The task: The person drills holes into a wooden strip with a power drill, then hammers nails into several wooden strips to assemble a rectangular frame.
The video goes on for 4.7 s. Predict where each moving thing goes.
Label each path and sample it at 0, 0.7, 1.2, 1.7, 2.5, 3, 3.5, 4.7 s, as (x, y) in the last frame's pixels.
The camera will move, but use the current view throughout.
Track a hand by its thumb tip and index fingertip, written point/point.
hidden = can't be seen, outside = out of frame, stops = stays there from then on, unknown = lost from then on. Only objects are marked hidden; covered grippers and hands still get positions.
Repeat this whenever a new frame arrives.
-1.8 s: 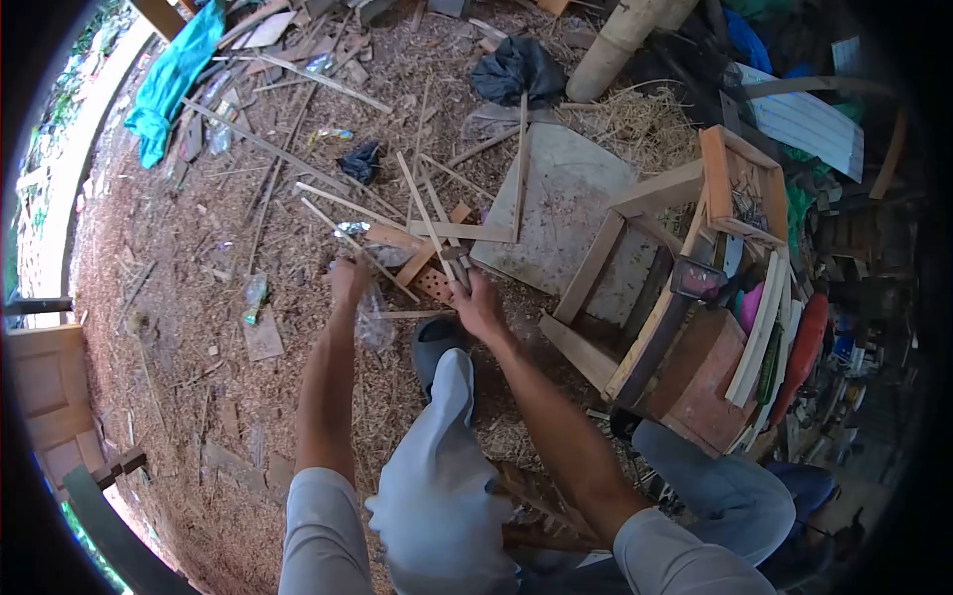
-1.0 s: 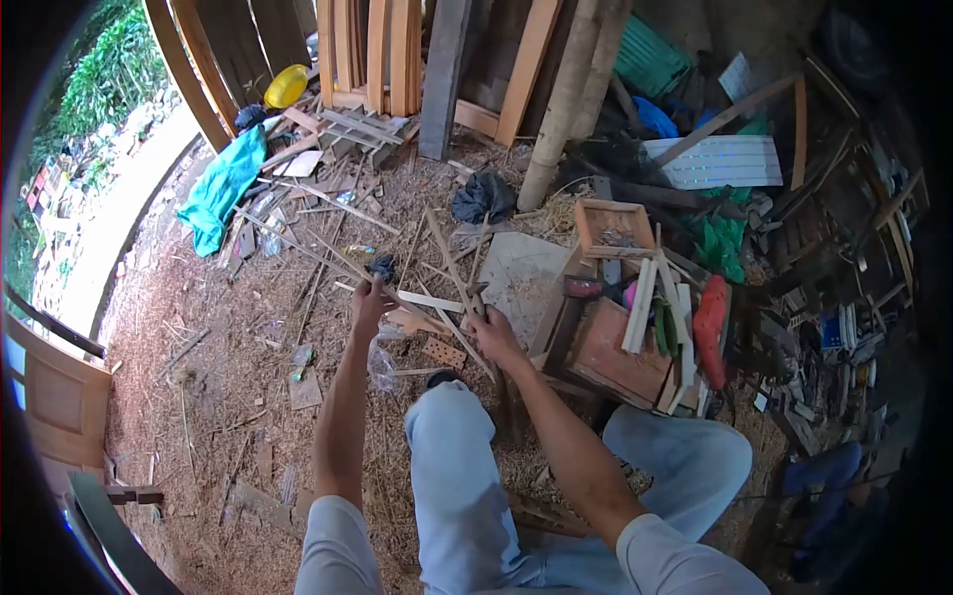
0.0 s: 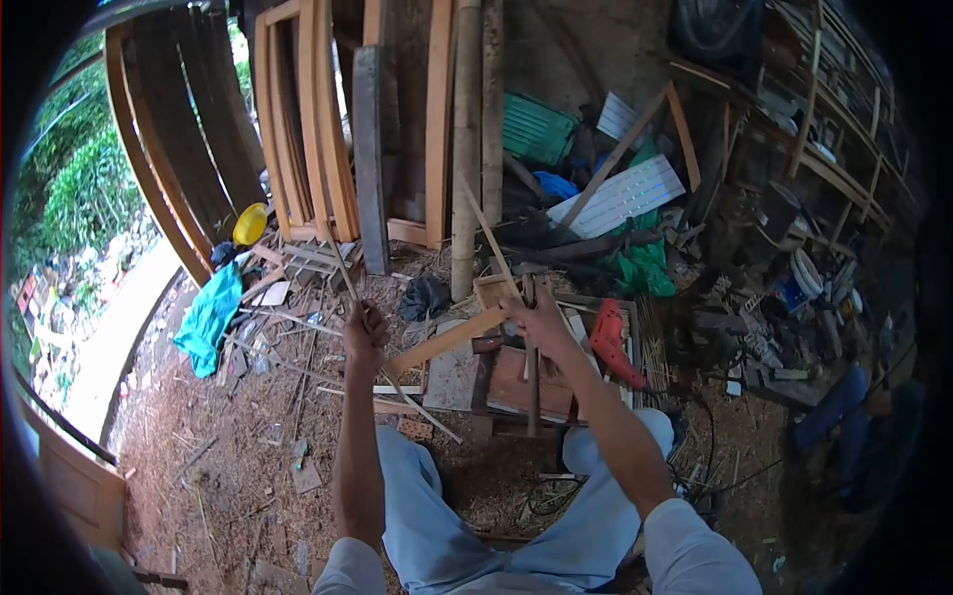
hammer with wooden handle: (532, 350) (564, 350) (561, 344) (600, 325) (627, 307) (625, 317) (584, 325) (589, 344)
L-shaped wooden frame piece: (387, 364) (516, 343) (515, 318) (490, 321) (451, 293) (439, 276) (501, 296) (507, 348)
long thin wooden strip: (493, 245) (515, 250) (534, 247) (601, 262) (581, 265) (574, 261) (615, 254) (545, 264)
left hand: (354, 295)/(370, 303) (504, 317)/(501, 320) (536, 320)/(530, 306) (520, 316)/(514, 307) (470, 282)/(470, 275) (461, 269)/(458, 260) (522, 287)/(514, 281) (535, 332)/(535, 323)
right hand: (503, 295)/(512, 291) (535, 306)/(533, 306) (556, 279)/(545, 287) (616, 256)/(602, 254) (666, 251)/(647, 246) (664, 253)/(650, 251) (578, 268)/(569, 271) (561, 308)/(556, 306)

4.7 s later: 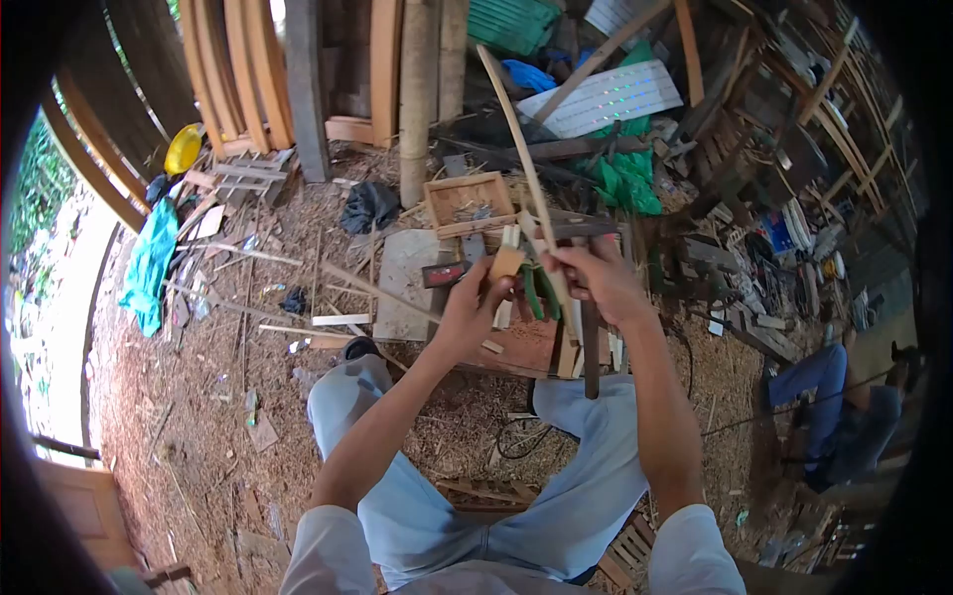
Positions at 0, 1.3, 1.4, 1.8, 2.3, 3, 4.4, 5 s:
hammer with wooden handle: (590, 305) (579, 312) (567, 317) (570, 319) (585, 334) (599, 348) (487, 363) (538, 348)
L-shaped wooden frame piece: (469, 297) (420, 308) (415, 313) (416, 319) (435, 324) (316, 267) (330, 313) (299, 321)
long thin wooden strip: (529, 178) (527, 204) (517, 214) (510, 212) (566, 229) (575, 273) (533, 280) (533, 280)
left hand: (509, 275)/(508, 260) (497, 297)/(503, 260) (499, 305)/(503, 267) (495, 310)/(488, 271) (392, 221)/(371, 212) (330, 205)/(351, 192) (355, 248)/(365, 249) (284, 235)/(299, 222)
right hand: (552, 248)/(542, 243) (562, 234)/(551, 238) (546, 237)/(538, 246) (533, 264)/(541, 256) (567, 278)/(571, 272) (563, 268)/(576, 263) (446, 298)/(441, 303) (499, 275)/(500, 281)

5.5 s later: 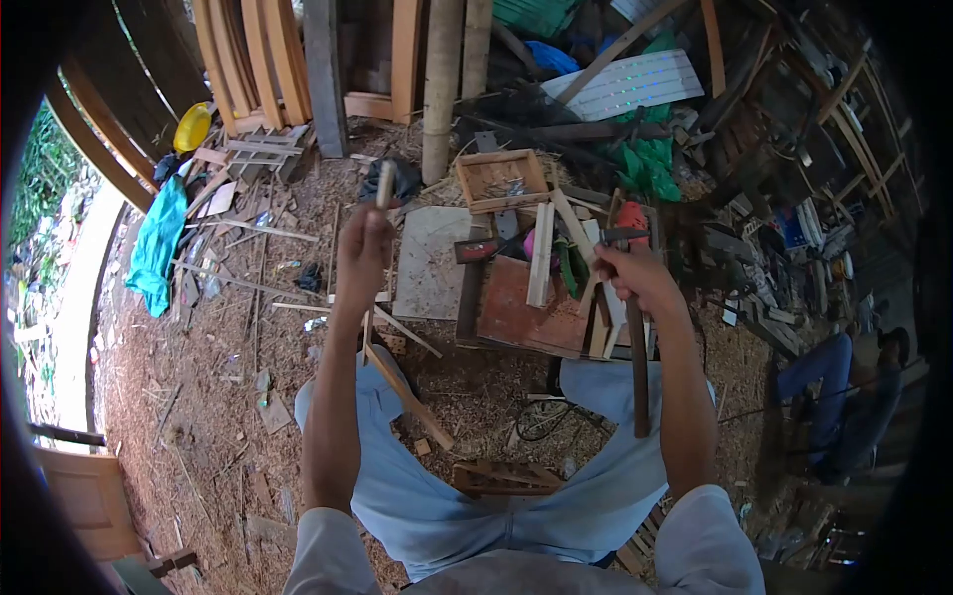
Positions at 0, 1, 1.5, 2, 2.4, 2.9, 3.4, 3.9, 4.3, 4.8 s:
hammer with wooden handle: (636, 320) (630, 248) (633, 305) (611, 296) (580, 302) (579, 296) (586, 287) (563, 298) (562, 293) (586, 285)
L-shaped wooden frame piece: (368, 327) (393, 294) (444, 334) (423, 278) (380, 302) (367, 282) (381, 265) (334, 268) (355, 263) (370, 265)
short flat pale wooden slat: (575, 231) (585, 197) (572, 241) (545, 274) (514, 275) (508, 273) (520, 267) (521, 274) (507, 276) (511, 275)
left hand: (375, 206)/(397, 204) (468, 210)/(470, 218) (533, 213)/(535, 192) (541, 214)/(539, 188) (498, 247)/(498, 224) (502, 224)/(500, 209) (504, 225)/(505, 211) (493, 229)/(493, 217) (501, 240)/(501, 222) (509, 240)/(507, 228)
right hand: (599, 241)/(602, 258) (592, 173)/(600, 182) (608, 244)/(603, 239) (572, 270)/(565, 251) (536, 273)/(532, 249) (532, 267)/(533, 251) (541, 253)/(541, 242) (525, 254)/(528, 242) (518, 253)/(525, 240) (544, 256)/(542, 237)

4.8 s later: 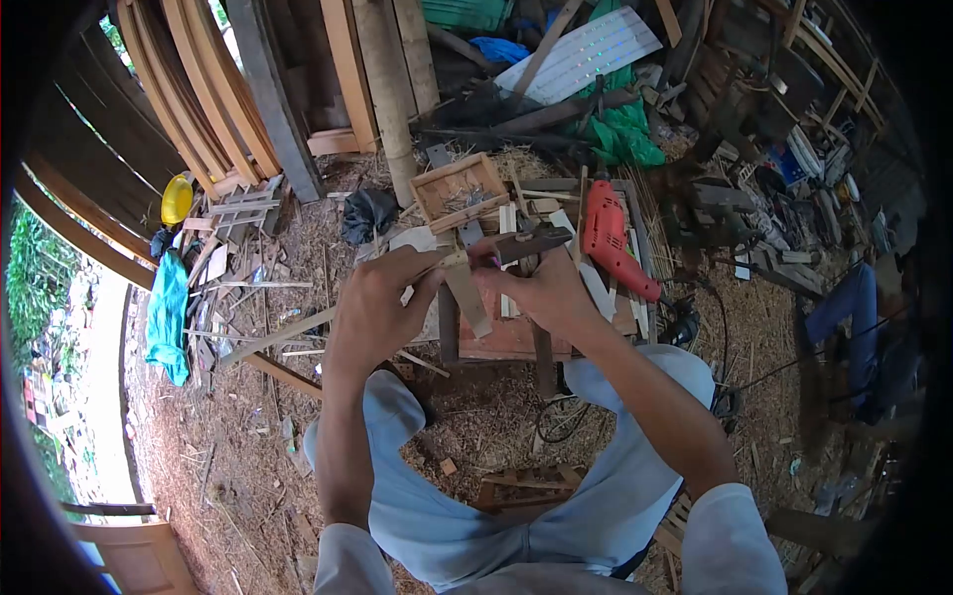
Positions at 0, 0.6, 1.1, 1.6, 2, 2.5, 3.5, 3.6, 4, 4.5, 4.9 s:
hammer with wooden handle: (538, 295) (537, 295) (538, 296) (540, 299) (541, 297) (545, 297) (536, 200) (531, 201) (538, 205) (543, 227) (515, 277)
L-shaped wooden frame piece: (305, 326) (311, 330) (311, 324) (306, 322) (308, 327) (313, 321) (304, 299) (302, 297) (295, 295) (291, 305) (299, 311)
short flat pale wooden slat: (469, 295) (474, 300) (473, 299) (474, 301) (476, 300) (477, 301) (448, 278) (449, 277) (449, 287) (464, 306) (470, 321)
left hand: (438, 269)/(435, 256) (445, 272)/(444, 257) (443, 274)/(443, 259) (447, 277)/(447, 262) (448, 281)/(447, 263) (451, 280)/(447, 265) (416, 236)/(410, 223) (420, 237)/(412, 223) (423, 254)/(420, 243) (443, 286)/(446, 265) (452, 302)/(454, 290)
right hand: (482, 275)/(480, 254) (482, 276)/(478, 259) (477, 274)/(475, 255) (482, 268)/(481, 256) (480, 269)/(482, 251) (486, 270)/(487, 257) (473, 186)/(482, 176) (473, 189)/(478, 181) (474, 184)/(475, 184) (486, 207)/(486, 195) (480, 282)/(479, 266)

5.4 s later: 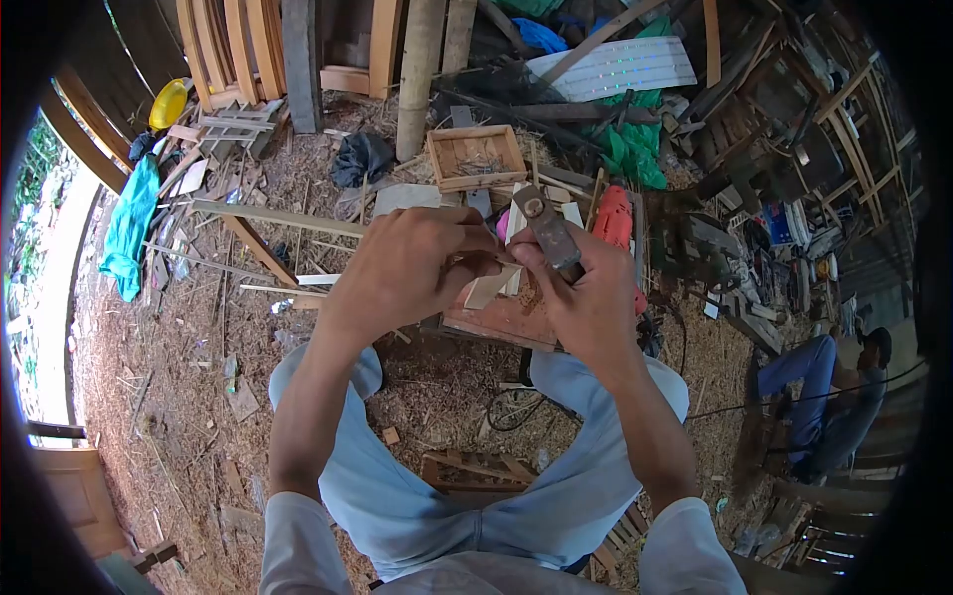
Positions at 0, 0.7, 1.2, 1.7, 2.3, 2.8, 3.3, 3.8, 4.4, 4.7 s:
hammer with wooden handle: (551, 250) (542, 249) (555, 233) (536, 303) (598, 264) (513, 302) stops
L-shaped wooden frame piece: (298, 220) (297, 214) (319, 205) (337, 198) (343, 232) (357, 262) (354, 258) stops
short flat pale wooden slat: (485, 287) (487, 285) (488, 283) (480, 276) (586, 279) (571, 241) stops
left hand: (469, 262)/(484, 252) (481, 257)/(494, 239) (500, 251)/(505, 232) (495, 227)/(492, 213) (473, 288)/(475, 277) (459, 299)/(469, 285) (450, 293)/(459, 278) (452, 296)/(458, 278) (449, 295)/(458, 277) (445, 293)/(455, 277)
right hand: (526, 249)/(530, 240) (538, 257)/(539, 232) (531, 250)/(535, 244) (489, 277)/(494, 251) (556, 206)/(568, 207) (487, 293)/(499, 286) stops

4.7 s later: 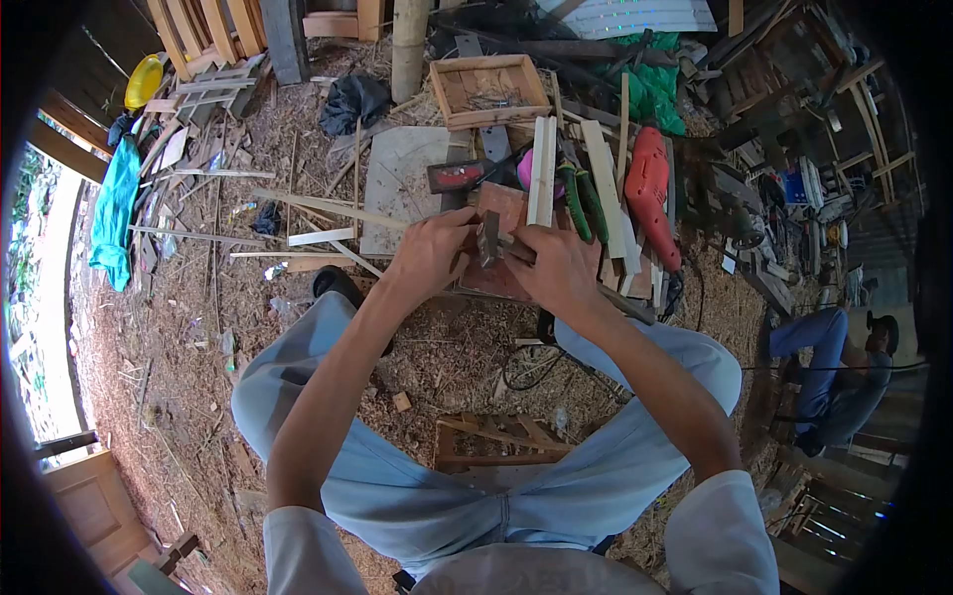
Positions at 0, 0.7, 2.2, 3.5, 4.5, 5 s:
hammer with wooden handle: (543, 265) (536, 263) (546, 246) (546, 291) (543, 296) (623, 269)
L-shaped wooden frame piece: (345, 210) (338, 218) (342, 213) (340, 214) (348, 218) (363, 230)
left hand: (461, 249)/(473, 230) (462, 255)/(470, 230) (471, 257)/(480, 244) (478, 255)/(485, 240) (474, 255)/(485, 241) (512, 250)/(509, 238)
right hand: (512, 251)/(522, 243) (499, 259)/(518, 256) (506, 238)/(531, 235) (534, 295)/(545, 267) (534, 290)/(547, 268) (616, 234)/(627, 235)

